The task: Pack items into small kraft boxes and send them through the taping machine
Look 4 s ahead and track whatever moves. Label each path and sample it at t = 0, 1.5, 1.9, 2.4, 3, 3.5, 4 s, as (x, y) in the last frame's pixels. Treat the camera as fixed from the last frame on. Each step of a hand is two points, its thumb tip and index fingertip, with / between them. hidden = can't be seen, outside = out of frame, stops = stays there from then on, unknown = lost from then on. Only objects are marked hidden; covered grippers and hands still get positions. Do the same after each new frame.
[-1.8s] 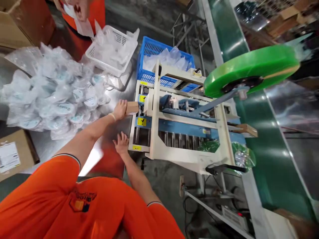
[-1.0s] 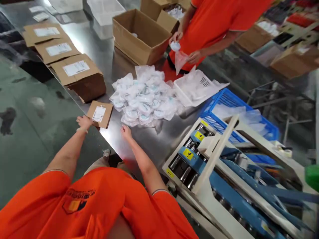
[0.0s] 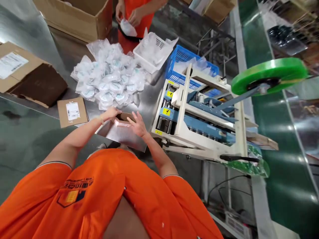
small kraft box: (125, 118) (113, 116) (122, 120) (125, 120) (125, 119) (127, 120) (123, 121)
round white item in plastic bag: hidden hidden (121, 92) (127, 115) (127, 120) (126, 120) (124, 118)
left hand: (121, 112)/(119, 117) (116, 122)/(109, 110) (120, 128)/(122, 115) (126, 125)/(123, 112) (127, 124)/(125, 122) (122, 120)/(121, 117) (121, 118)/(121, 116)
right hand: (128, 124)/(125, 119) (120, 117)/(120, 117) (115, 89)/(113, 86) (132, 123)/(126, 122) (131, 117)/(129, 117) (128, 124)/(127, 125) (130, 122)/(129, 113)

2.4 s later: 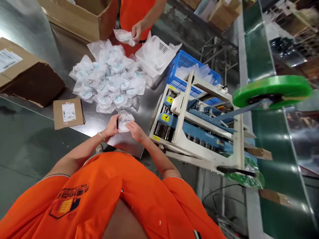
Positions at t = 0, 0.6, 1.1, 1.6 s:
left hand: (124, 130)/(121, 116) (124, 130)/(123, 127) (119, 125)/(119, 122) (118, 123)/(119, 120)
right hand: (129, 128)/(123, 128) (129, 122)/(127, 122) (125, 129)/(124, 130) (128, 126)/(127, 117)

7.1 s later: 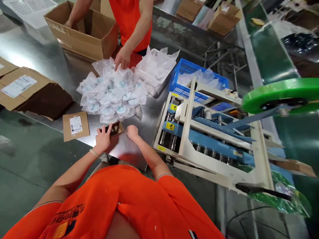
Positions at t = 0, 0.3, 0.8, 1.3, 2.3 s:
small kraft box: (115, 129) (112, 128) (124, 133) (125, 129) (123, 130)
round white item in plastic bag: (131, 112) (125, 110) (126, 130) (125, 129) (123, 129)
left hand: (113, 139)/(108, 124) (110, 136)/(108, 122) (125, 137)/(120, 124) (124, 136)/(123, 133) (123, 133)/(121, 126)
right hand: (121, 130)/(122, 132) (117, 108)/(119, 111) (129, 133)/(124, 131) (122, 132)/(121, 132) unknown

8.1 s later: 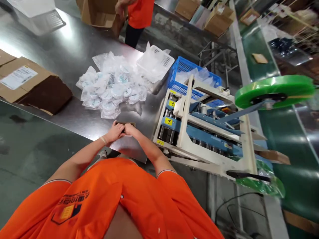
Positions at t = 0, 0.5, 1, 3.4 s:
left hand: (126, 134)/(125, 131) (127, 135)/(127, 130) (123, 129)/(122, 123) unknown
right hand: (120, 128)/(121, 129) (128, 131)/(126, 132) (130, 130)/(129, 124) unknown

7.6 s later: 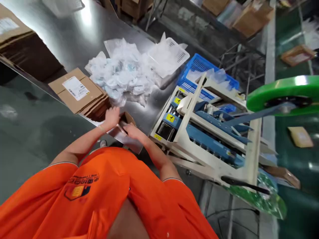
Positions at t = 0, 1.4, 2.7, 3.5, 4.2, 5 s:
small kraft box: (124, 125) (123, 121) (135, 121) (134, 121) (136, 122) (177, 106)
left hand: (123, 116)/(122, 112) (120, 129)/(122, 115) (138, 127)/(135, 124) (130, 120)/(131, 114) (135, 128)/(134, 115) (178, 117)/(182, 103)
right hand: (123, 131)/(124, 133) (130, 115)/(129, 115) (136, 121)/(135, 122) (138, 128)/(135, 128) (139, 124)/(136, 119) (143, 150)/(141, 144)

